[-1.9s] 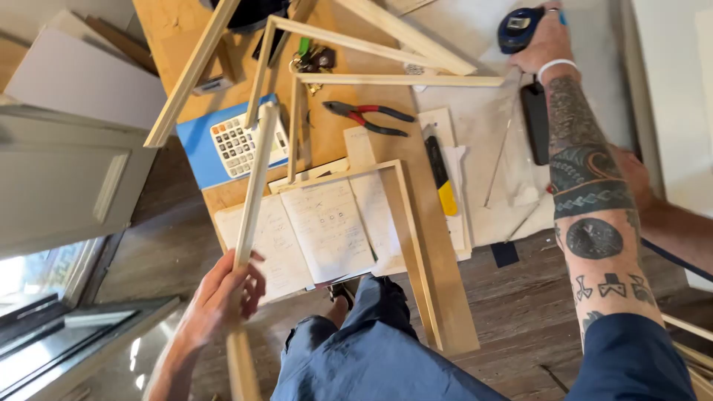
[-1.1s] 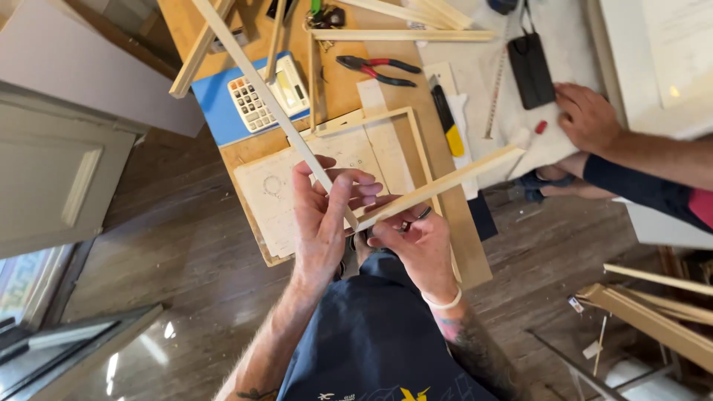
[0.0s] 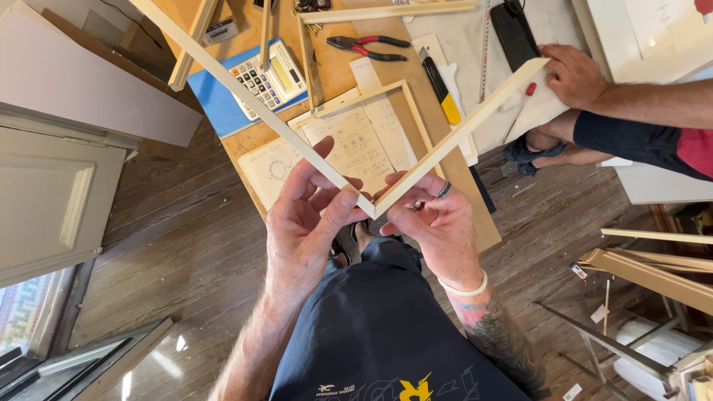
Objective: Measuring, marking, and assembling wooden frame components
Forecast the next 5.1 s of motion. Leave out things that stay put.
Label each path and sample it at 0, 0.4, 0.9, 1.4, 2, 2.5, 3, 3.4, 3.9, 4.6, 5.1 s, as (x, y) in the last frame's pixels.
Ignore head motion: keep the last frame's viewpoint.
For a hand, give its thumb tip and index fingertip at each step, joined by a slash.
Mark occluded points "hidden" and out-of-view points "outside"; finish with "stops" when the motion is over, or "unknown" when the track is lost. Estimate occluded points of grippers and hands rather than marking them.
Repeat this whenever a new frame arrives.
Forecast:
wide L-shaped wooden frame half: (396, 193) (396, 182) (403, 174) (430, 110) (526, 118) (528, 124) (554, 149) (569, 150) (421, 160) (397, 157) (381, 153)
thin L-shaped wooden frame half: (340, 16) (340, 16) (340, 16) (340, 16) (374, 15) (369, 16) (390, 82) (299, 163) (354, 158) (380, 159) (375, 163)
left hand: (349, 195)/(330, 145) (356, 186)/(332, 138) (361, 183)/(339, 136) (379, 164)/(391, 133) (346, 35)/(355, 18) (331, 21)/(331, 16) (329, 106)/(336, 91) (280, 148)/(283, 136) (316, 140)/(318, 146) (358, 149)/(360, 153) (360, 162)/(358, 164)
right hand: (389, 208)/(392, 177) (386, 197)/(385, 173) (388, 198)/(390, 171) (431, 125)/(429, 99) (538, 116)/(535, 105) (544, 118)/(539, 109) (562, 151)/(546, 140) (555, 179)/(541, 160) (424, 183)/(417, 165) (410, 182)/(403, 160) (403, 179)/(393, 161)

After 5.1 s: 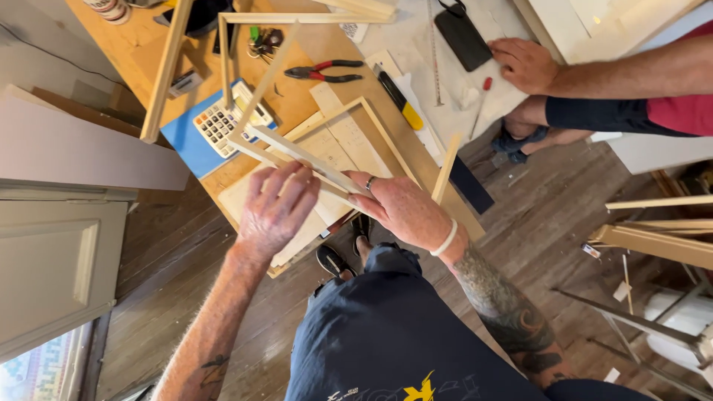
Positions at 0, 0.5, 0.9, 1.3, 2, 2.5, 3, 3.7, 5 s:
wide L-shaped wooden frame half: (329, 173) (336, 169) (424, 93) (380, 133) (354, 197) (451, 128) (449, 146) (445, 154) (564, 132)
thin L-shaped wooden frame half: (317, 184) (320, 183) (313, 161) (300, 154) (328, 196) (339, 203) (314, 206) (297, 218) (246, 195)
long L-shaped wooden frame half: (388, 139) (388, 139) (388, 139) (388, 139) (388, 139) (388, 139) (388, 139) (388, 139) (370, 54)
left hand: (312, 184)/(312, 186) (299, 173)/(305, 178) (301, 191)/(301, 180) (313, 190)/(316, 175) (319, 218)/(323, 195) (309, 210)/(324, 190) (315, 202)/(332, 182) (277, 226)/(286, 218) (284, 88)/(285, 67)
right hand: (353, 193)/(344, 178) (363, 188)/(353, 172) (421, 141)/(422, 119) (381, 164)/(385, 149) (375, 185)/(359, 184) (382, 193)/(373, 194) (367, 198)/(363, 195) (464, 176)/(457, 159) (555, 121)/(556, 107)

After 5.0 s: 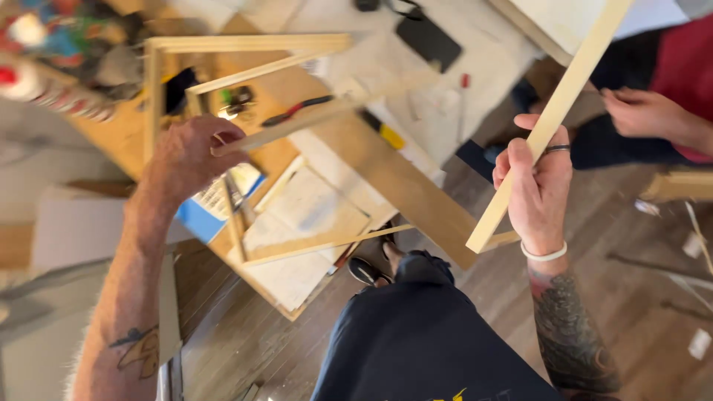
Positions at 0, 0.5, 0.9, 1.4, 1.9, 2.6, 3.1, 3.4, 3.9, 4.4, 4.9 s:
wide L-shaped wooden frame half: (529, 150) (317, 186) (283, 197) (267, 211) (264, 200) (256, 216) (270, 211) (270, 216) (286, 215) (294, 214) (275, 201)
long L-shaped wooden frame half: (306, 120) (241, 190) (255, 207) (251, 204) (238, 215) (241, 224) (256, 217) (258, 220) (268, 216) (264, 215) (247, 217)
left hand: (246, 160)/(243, 139) (278, 263)/(277, 228) (306, 283)/(296, 245) (314, 284)/(303, 255) (322, 282)/(313, 247) (297, 281)/(293, 237) (309, 278)/(307, 233) (312, 286)/(311, 240) (335, 305)/(327, 265) (341, 308)/(340, 277) (326, 279)/(316, 240)
right hand: (516, 141)/(515, 124) (299, 179)/(294, 162) (264, 197)/(268, 180) (247, 206)/(244, 198) (252, 209)/(262, 185) (318, 304)/(302, 295) (323, 304)/(314, 301) (328, 314)/(320, 316) (338, 299)/(333, 272) (292, 248)/(297, 239) (257, 217)/(266, 200)

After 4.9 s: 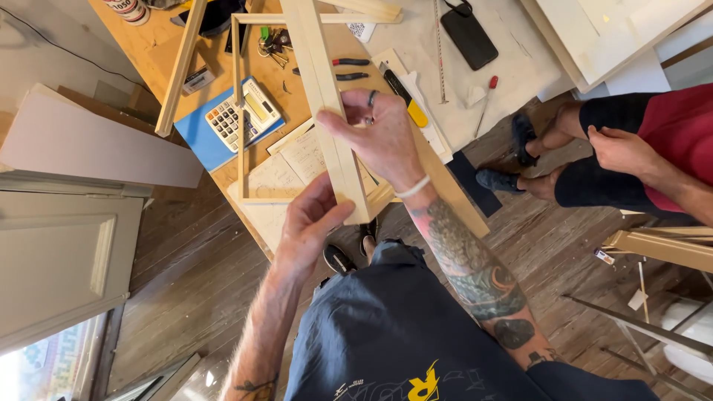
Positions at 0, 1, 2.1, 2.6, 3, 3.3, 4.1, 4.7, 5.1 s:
wide L-shaped wooden frame half: (332, 111) (329, 121) (342, 122) (343, 124) (343, 121) (339, 124) (340, 111) (290, 156) (272, 166)
long L-shaped wooden frame half: (315, 106) (318, 115) (331, 117) (332, 119) (332, 115) (330, 119) (343, 96) (316, 139) (292, 154)
left hand: (358, 202)/(355, 165) (341, 200)/(347, 162) (349, 213)/(335, 184) (350, 216)/(337, 188) (348, 219)/(339, 193) (338, 222)/(328, 190) (291, 192)/(288, 170) (188, 204)/(199, 188) (184, 205)/(198, 190)
right hand: (314, 118)/(322, 110) (330, 115)/(319, 68) (341, 105)/(339, 61) (344, 106)/(342, 64) (343, 109)/(334, 69) (340, 114)/(343, 66) (339, 119)/(363, 81) (377, 147)/(386, 118) (361, 139)/(354, 122)

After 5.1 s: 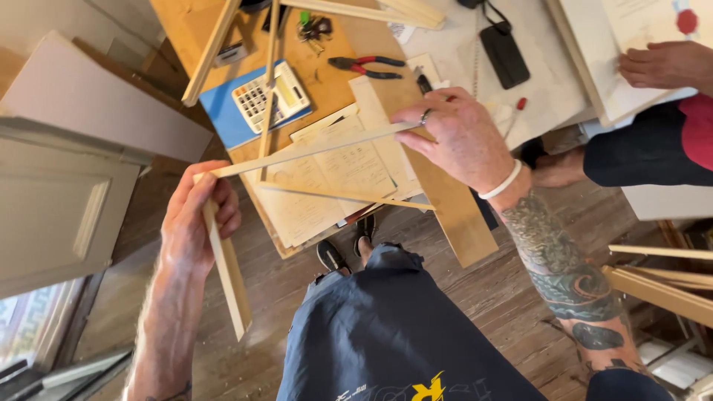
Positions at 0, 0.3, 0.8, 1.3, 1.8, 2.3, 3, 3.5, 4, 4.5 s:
wide L-shaped wooden frame half: (306, 153) (293, 159) (340, 188) (310, 183) (347, 248) (342, 267) (320, 231) (286, 257) (285, 245) (265, 234)
long L-shaped wooden frame half: (329, 144) (314, 150) (333, 174) (310, 173) (341, 225) (337, 241) (331, 207) (294, 232) (293, 221) (277, 214)
left hand: (210, 179)/(226, 165) (210, 184)/(224, 166) (307, 224)/(276, 174) (302, 192)/(293, 177) (344, 286)/(309, 241) (334, 299)/(315, 239) (231, 284)/(210, 247) (143, 313)/(124, 275) (123, 307)/(110, 266) (130, 289)/(140, 249)
right hand: (399, 139)/(396, 120) (403, 139)/(399, 126) (351, 188)/(350, 150) (333, 177)/(324, 154) (354, 225)/(358, 216) (363, 253)/(346, 242) (418, 227)/(415, 165) (469, 225)/(448, 165) (469, 213)/(459, 187) (424, 207)/(414, 184)

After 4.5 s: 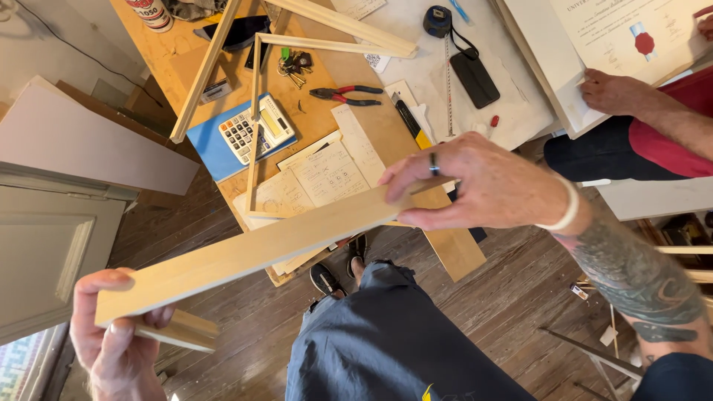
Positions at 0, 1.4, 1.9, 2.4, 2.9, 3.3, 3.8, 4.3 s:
wide L-shaped wooden frame half: (251, 260) (197, 293) (228, 252) (240, 250) (245, 343) (359, 353) (564, 384) outside
long L-shaped wooden frame half: (262, 239) (196, 279) (227, 242) (239, 241) (245, 332) (457, 340) (580, 391) outside
left hand: (118, 325)/(126, 284) (320, 251)/(335, 222) (330, 235)/(347, 211) (335, 243)/(352, 226) (342, 320)/(354, 303) (439, 355)/(446, 336) (560, 385)/(564, 379) outside
right hand: (400, 222)/(390, 201) (347, 234)/(332, 218) (364, 220)/(351, 205) (372, 234)/(356, 217) (383, 312)/(371, 298) (554, 365)/(555, 354) outside outside

